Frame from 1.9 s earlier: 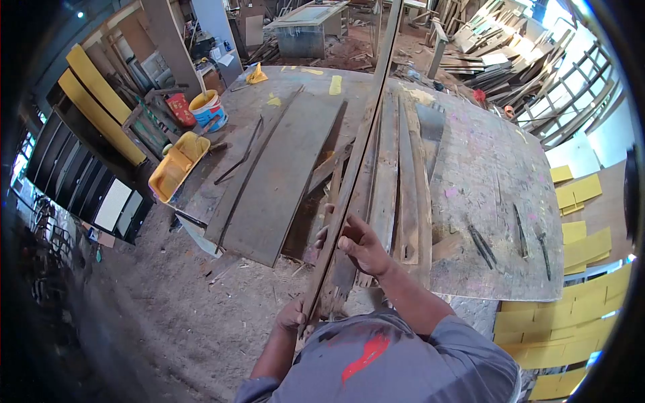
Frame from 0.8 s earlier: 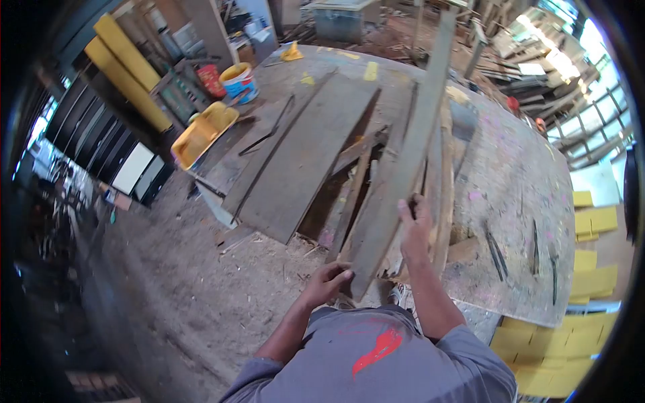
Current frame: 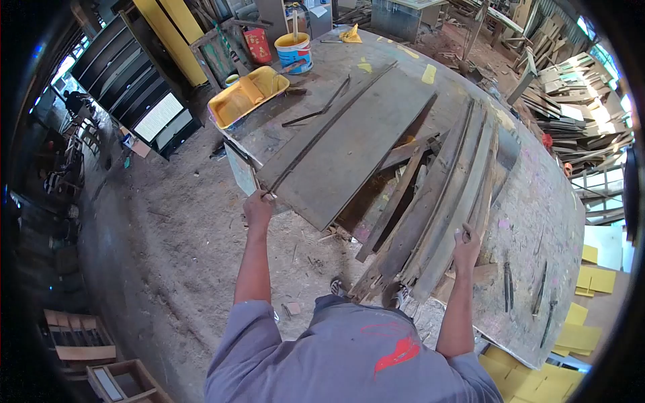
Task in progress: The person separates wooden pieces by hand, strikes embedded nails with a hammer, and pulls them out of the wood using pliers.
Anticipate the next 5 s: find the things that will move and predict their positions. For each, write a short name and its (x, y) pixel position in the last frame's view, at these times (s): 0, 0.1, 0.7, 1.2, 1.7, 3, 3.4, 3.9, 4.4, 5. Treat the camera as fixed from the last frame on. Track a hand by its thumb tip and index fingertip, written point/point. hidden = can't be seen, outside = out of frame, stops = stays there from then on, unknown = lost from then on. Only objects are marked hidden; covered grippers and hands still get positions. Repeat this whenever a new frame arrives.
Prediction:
thin straight wooden strip: (328, 123) (326, 122) (376, 143) (341, 79) stops
wide grey wooden board: (358, 141) (358, 141) (358, 141) (358, 141) (357, 133) (315, 182) (381, 205) (394, 192) (409, 180) (482, 176)
left hand: (266, 194)/(264, 193) (266, 191)/(264, 192) (345, 254)/(346, 257) (303, 216)/(290, 188) (321, 207)/(325, 188) (257, 282)/(240, 264) (404, 346)/(419, 316) (336, 235)/(338, 244) (341, 229)/(348, 230) (437, 265)/(450, 238)
right hand: (459, 230)/(465, 224) (457, 232)/(463, 225) (370, 227)/(375, 214) (381, 244)/(382, 233) (386, 242)/(387, 232) (350, 186)/(345, 189) (437, 207)/(426, 195) (443, 214)/(438, 208) (466, 208)/(465, 212) (526, 220)/(520, 210)

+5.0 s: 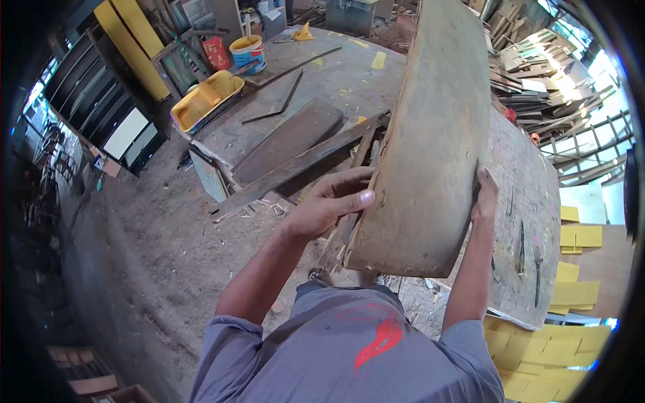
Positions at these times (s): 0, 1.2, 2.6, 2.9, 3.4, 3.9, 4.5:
wide grey wooden board: (435, 141) (489, 200) (486, 222) (479, 225) (474, 221) stops
hammer: (538, 279) (538, 279) (539, 276) (503, 301) (474, 314) (481, 323) (479, 318)
left hand: (375, 195)/(388, 174) (458, 261)/(450, 235) (457, 292)/(456, 293) (462, 273)/(458, 272) stops
right hand: (481, 167)/(474, 161) (503, 234)/(501, 233) (532, 293)/(533, 296) (496, 321)/(494, 324) (472, 331)/(476, 330) stops

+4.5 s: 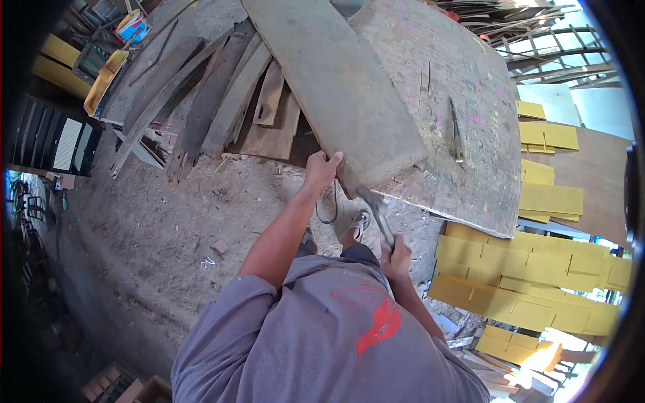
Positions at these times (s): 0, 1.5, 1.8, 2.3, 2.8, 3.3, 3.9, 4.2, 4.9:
wide grey wooden board: (336, 86) (341, 76) (380, 69) (426, 42) (418, 36) (410, 38) (408, 36) (404, 32) (390, 17)
hammer: (379, 216) (470, 190) (474, 187) stops
long black pliers: (381, 130) (381, 130) (381, 130) (381, 130) (380, 149) (377, 172) (451, 166) (456, 166) (377, 181)
left hand: (339, 155)/(340, 159) (346, 143)/(342, 148) (411, 110)/(392, 113) (499, 96)/(488, 83) (479, 120)/(480, 97) (481, 132)/(470, 93) (480, 124)/(471, 93) (481, 122)/(470, 91) (461, 99)/(457, 66)
right hand: (381, 243)/(388, 241) (466, 216)/(472, 219) (465, 192)/(473, 186) (405, 195)/(403, 189) (382, 139)/(388, 124) (380, 152)/(371, 159) (461, 166)/(448, 153) (462, 160)/(449, 155) (374, 187)/(373, 168)

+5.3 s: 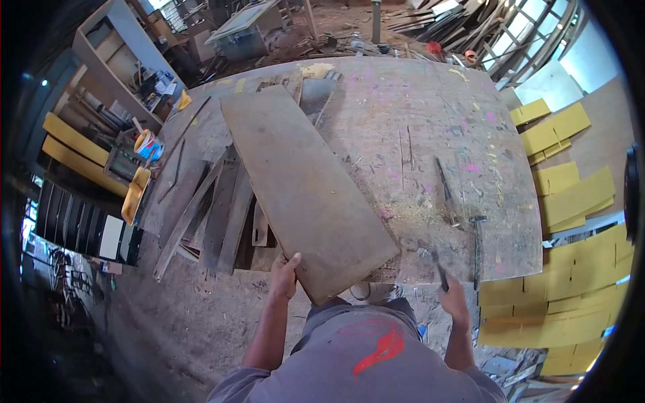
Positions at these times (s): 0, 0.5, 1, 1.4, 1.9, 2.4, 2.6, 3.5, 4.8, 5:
wide grey wooden board: (302, 186) (288, 164) (265, 140) (286, 130) (300, 137) (320, 174) (313, 175) (259, 160) stops
long black pliers: (440, 272) hidden hidden hidden hidden (441, 249) stops
long narrow dark plank: (188, 214) (188, 214) (188, 214) (188, 214) (188, 214) (188, 214) (188, 214) (189, 215) (176, 272) (158, 257)
left hand: (299, 254)/(299, 244) (207, 212)/(224, 205) (159, 203)/(173, 197) (167, 197)/(198, 182) (188, 202)/(220, 186) (300, 258)/(302, 244) (302, 259)/(303, 249) (169, 268)/(158, 260) (176, 325)/(182, 324) (170, 333)/(173, 323)
right hand: (439, 286)/(443, 272) (416, 193)/(399, 167) (379, 151)/(361, 125) (416, 132)/(396, 107) (432, 146)/(409, 119) (394, 235)/(383, 226) (380, 243)/(371, 237) (279, 287)/(281, 290) (170, 299)/(184, 294) (155, 308)/(164, 300)

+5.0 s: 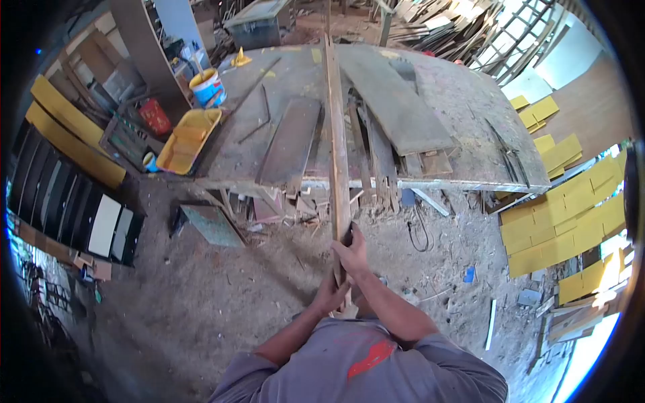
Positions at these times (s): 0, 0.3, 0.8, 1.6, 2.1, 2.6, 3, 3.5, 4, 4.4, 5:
long narrow dark plank: (338, 161) (369, 124) (391, 124) (390, 92) stops
short dark reddish board: (290, 139) (290, 139) (290, 139) (301, 140) (308, 139) (332, 128) (364, 108) (412, 121) (418, 146) (402, 161) (425, 124)
short brown board with split edge: hidden hidden hidden (278, 169) (280, 150) (294, 131) (263, 89) (275, 114) (295, 96) (279, 151) (351, 138)
left hand: (351, 280)/(344, 267) (348, 284)/(343, 266) (318, 233)/(313, 230) (290, 177)/(291, 178) (272, 180)/(281, 183) (273, 176)/(275, 178) (179, 104)/(185, 107) (206, 82)/(203, 90) (242, 51)/(240, 60) (214, 113)/(213, 125) (284, 138)/(286, 154)
right hand: (334, 240)/(344, 224) (398, 217)/(362, 220) (389, 146)/(399, 140) (314, 160)/(320, 166) (328, 152)/(331, 161) (358, 142)/(357, 151) (385, 147)/(377, 162) (479, 142)/(463, 145) (483, 156)/(482, 166) (463, 156)/(464, 166) (458, 174)/(448, 179)

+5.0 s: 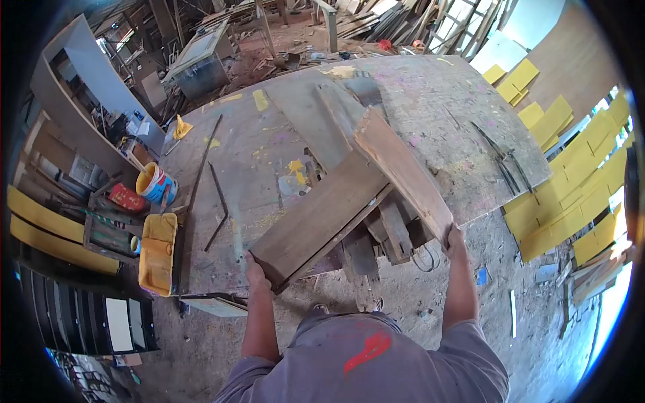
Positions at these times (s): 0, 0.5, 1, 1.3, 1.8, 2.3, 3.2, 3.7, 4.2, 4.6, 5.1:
long black pliers: (507, 174) (507, 174) (507, 174) (507, 174) (507, 174) (507, 174) (507, 174) (503, 169) (516, 162) (539, 154) (524, 181)
short dark reddish board: (405, 176) (410, 180) (394, 159) stops
short brown board with split edge: (321, 220) (303, 234) (292, 237) (312, 246) (464, 244) (517, 239) (499, 183) (491, 181) (502, 157) (520, 142) (503, 156)
left hand: (245, 251)/(255, 259) (236, 253)/(249, 250) (235, 246)/(254, 240) (267, 264)/(286, 237) (402, 231)/(389, 207) (478, 247)/(459, 244) (490, 203)/(494, 199) (495, 193)/(496, 182) (501, 150)/(496, 150) (519, 135)/(512, 129) (508, 161)/(502, 153)
right hand: (454, 220)/(443, 227) (462, 224)/(454, 222) (418, 241)/(444, 225) (342, 257)/(355, 234) (536, 264)/(537, 242) (550, 236)/(552, 231) (527, 187)/(524, 183) (512, 178)/(511, 165) (527, 164)/(518, 160) (555, 154)/(542, 147) (536, 180)/(527, 172)

